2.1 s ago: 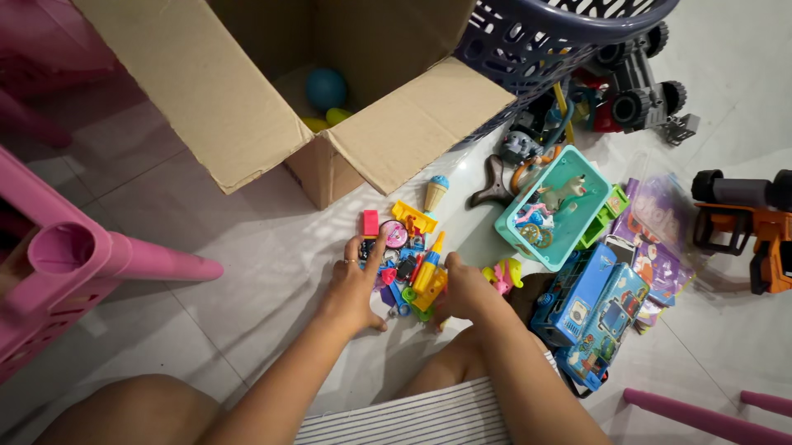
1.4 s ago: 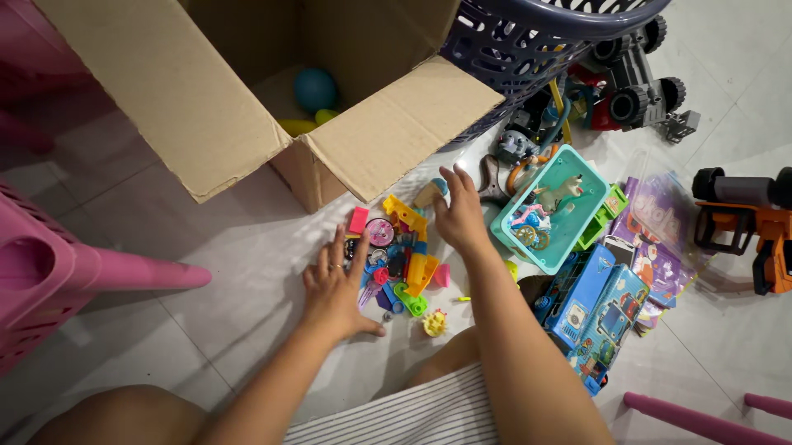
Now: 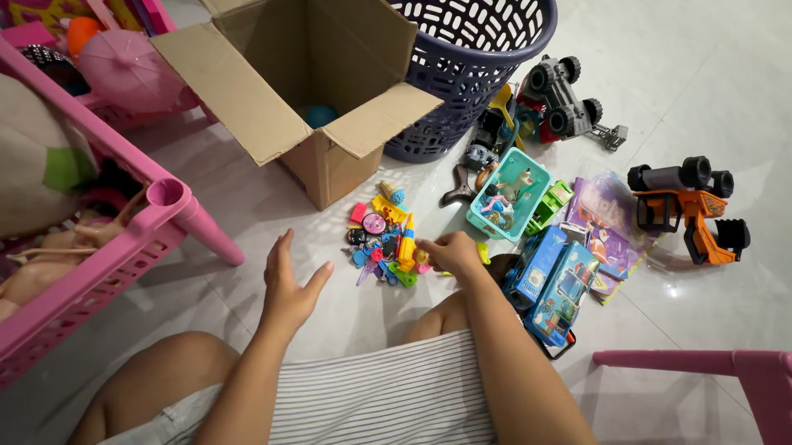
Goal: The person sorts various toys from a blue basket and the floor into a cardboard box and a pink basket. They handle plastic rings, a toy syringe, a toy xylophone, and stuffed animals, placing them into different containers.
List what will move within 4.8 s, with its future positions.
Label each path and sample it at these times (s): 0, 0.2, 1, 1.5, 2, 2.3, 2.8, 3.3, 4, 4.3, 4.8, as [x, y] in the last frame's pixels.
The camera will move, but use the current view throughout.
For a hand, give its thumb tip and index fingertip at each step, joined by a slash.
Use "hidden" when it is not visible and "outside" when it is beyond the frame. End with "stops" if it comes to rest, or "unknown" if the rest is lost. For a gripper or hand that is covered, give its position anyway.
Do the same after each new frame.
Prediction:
bunch of pink and yellow plastic toys: [481, 252] [474, 251] [448, 245] [434, 243] [429, 236] stops
pink rack basket of stuffed animals: [74, 216] [74, 216] [74, 216] [74, 216] [74, 216] [74, 216] [74, 216] [74, 216] outside outside outside
left hand: [329, 270]/[288, 233] [327, 270]/[295, 232] [330, 270]/[306, 234] [331, 268]/[307, 233] [329, 268]/[306, 231] [328, 269]/[305, 233] [315, 270]/[290, 232] [100, 329]/[49, 295] outside outside outside
right hand: [418, 243]/[430, 256] [440, 224]/[442, 236] [463, 252]/[466, 252] [435, 254]/[451, 242] [497, 216]/[468, 224] [500, 217]/[477, 217] [449, 223]/[439, 230] [300, 248]/[301, 243] [123, 222]/[124, 223] [111, 209]/[111, 200] [61, 170]/[71, 185]

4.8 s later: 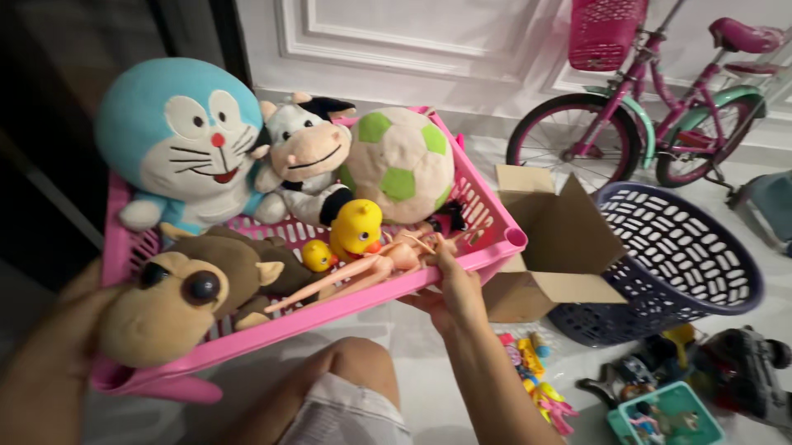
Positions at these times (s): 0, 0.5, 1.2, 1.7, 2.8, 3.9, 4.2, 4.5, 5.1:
pink rack basket of stuffed animals: [297, 241] [228, 268] outside outside hidden hidden hidden hidden hidden
left hand: [138, 284]/[146, 248] outside outside outside [434, 309]/[435, 282] [580, 413]/[589, 397] [544, 387]/[549, 371] [535, 388]/[540, 369] [608, 418]/[618, 407]
right hand: [444, 244]/[430, 249] [424, 248]/[403, 250] [155, 313]/[156, 321] [127, 342]/[129, 347] [517, 290]/[498, 280] outside outside outside outside

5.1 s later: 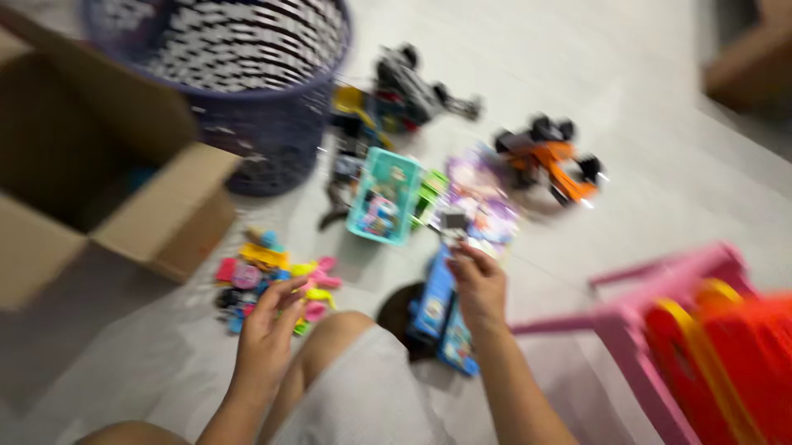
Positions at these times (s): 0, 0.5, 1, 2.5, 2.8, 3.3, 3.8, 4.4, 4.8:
blue cartoon pencil case: [459, 340] [459, 340] [459, 340] [462, 285] [448, 279] stops
purple crayon: hidden [648, 376] [535, 404] hidden [454, 299] [449, 324] [440, 312] stops
orange crayon: hidden hidden [518, 384] [479, 329] [508, 348] [472, 349] [455, 331] [452, 323] [455, 320]
clear lidded box of crayons: hidden outside outside [496, 437] [496, 437] [483, 420] [474, 403] stops
left hand: [301, 304]/[305, 281] [649, 415]/[661, 402] [528, 431]/[531, 426] [443, 309]/[445, 303] [471, 330]/[457, 313] [457, 347]/[450, 347] [445, 332]/[439, 330] [451, 332]/[443, 324] [455, 330]/[448, 324]
right hand: [460, 260]/[462, 249] [651, 421]/[665, 419] outside [481, 345]/[490, 343] [496, 366]/[492, 364] [520, 343]/[529, 349] [474, 312]/[485, 320] [459, 314]/[471, 321] [467, 304]/[474, 316]

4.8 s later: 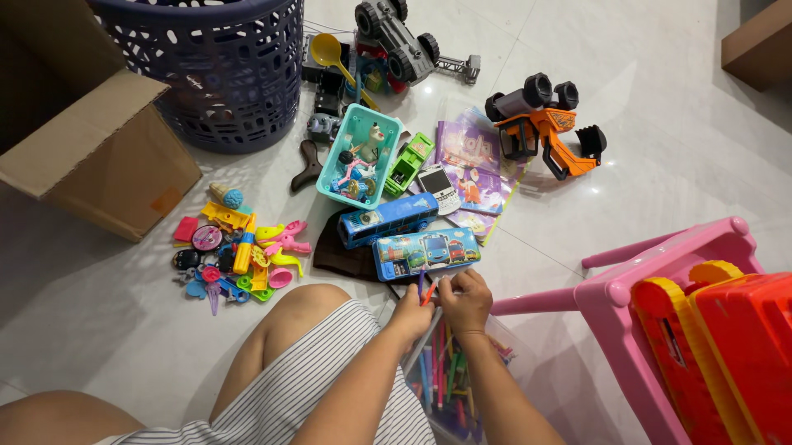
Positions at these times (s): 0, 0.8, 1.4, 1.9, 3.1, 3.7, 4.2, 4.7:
purple crayon: [421, 284] [419, 278] [445, 293] [452, 306] hidden hidden hidden hidden
clear lidded box of crayons: [445, 377] [448, 367] [454, 371] [458, 370] [451, 371] [450, 370] [441, 367] [421, 357]
left hand: [433, 304]/[427, 298] [445, 313]/[424, 293] [452, 312]/[437, 299] [454, 314]/[454, 309] [453, 304]/[469, 321] [436, 336]/[426, 309] [431, 330]/[422, 323] [379, 283]/[372, 266]
right hand: [445, 277]/[452, 290] [438, 272]/[447, 286] [453, 277]/[460, 295] [494, 274]/[485, 293] [448, 276]/[458, 296] [434, 277]/[444, 286] [435, 282]/[437, 292] [423, 275]/[433, 264]

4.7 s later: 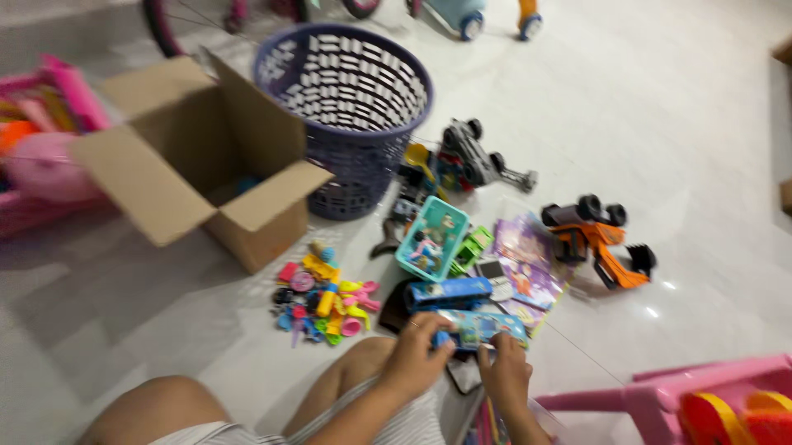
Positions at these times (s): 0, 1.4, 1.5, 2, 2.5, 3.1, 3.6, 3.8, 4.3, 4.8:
open cardboard box: [210, 158] [262, 191] [254, 201] [130, 240] outside outside outside stops
dark blue laundry basket: [346, 114] [346, 114] [346, 114] [346, 114] [346, 114] [337, 140] [344, 217] [331, 232] [319, 223] [284, 210]
small brown toy football: hidden hidden hidden hidden hidden outside outside outside [230, 223] outside
left hand: [451, 345]/[447, 329] [143, 273]/[60, 256] [132, 284]/[12, 269] [65, 340]/outside outside outside [225, 299]/[151, 254] [241, 293]/[216, 261] [224, 299]/[198, 279] [207, 295]/[180, 283]
right hand: [481, 350]/[492, 342] [224, 310]/[201, 307] [213, 331]/[186, 329] [128, 383]/[87, 375] [292, 246]/[292, 208] [309, 245]/[316, 234] [328, 338]/[329, 318] [318, 322]/[326, 297] [274, 249]/[279, 212] outside

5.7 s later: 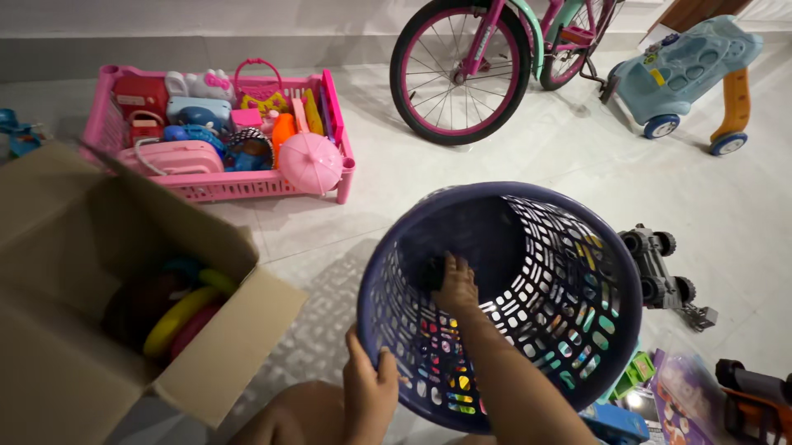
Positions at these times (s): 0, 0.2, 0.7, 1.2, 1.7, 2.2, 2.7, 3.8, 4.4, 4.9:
open cardboard box: [136, 290] [136, 290] [136, 290] [136, 290] [136, 290] [136, 290] [136, 290] [195, 235] outside outside
dark blue laundry basket: [499, 303] [490, 284] [500, 278] [474, 259] [495, 255] [540, 188] [577, 184] stops
dark round toy with pink center: [433, 272] [435, 269] [387, 254] [129, 318] hidden hidden hidden hidden hidden hidden
left hand: [384, 347]/[365, 317] [383, 342]/[365, 316] [392, 334]/[375, 308] [393, 326]/[381, 314] [410, 307]/[380, 284] [390, 332]/[369, 301] [395, 334]/[377, 299] [186, 347]/[89, 318] [537, 395]/[520, 341] outside/[716, 441]
right hand: [434, 295]/[450, 253] [435, 280]/[444, 256] [420, 273]/[432, 256] [225, 304]/[239, 279] [490, 381]/[504, 360] [539, 237]/[562, 229] [472, 284]/[498, 246] [281, 359]/[309, 330] outside outside

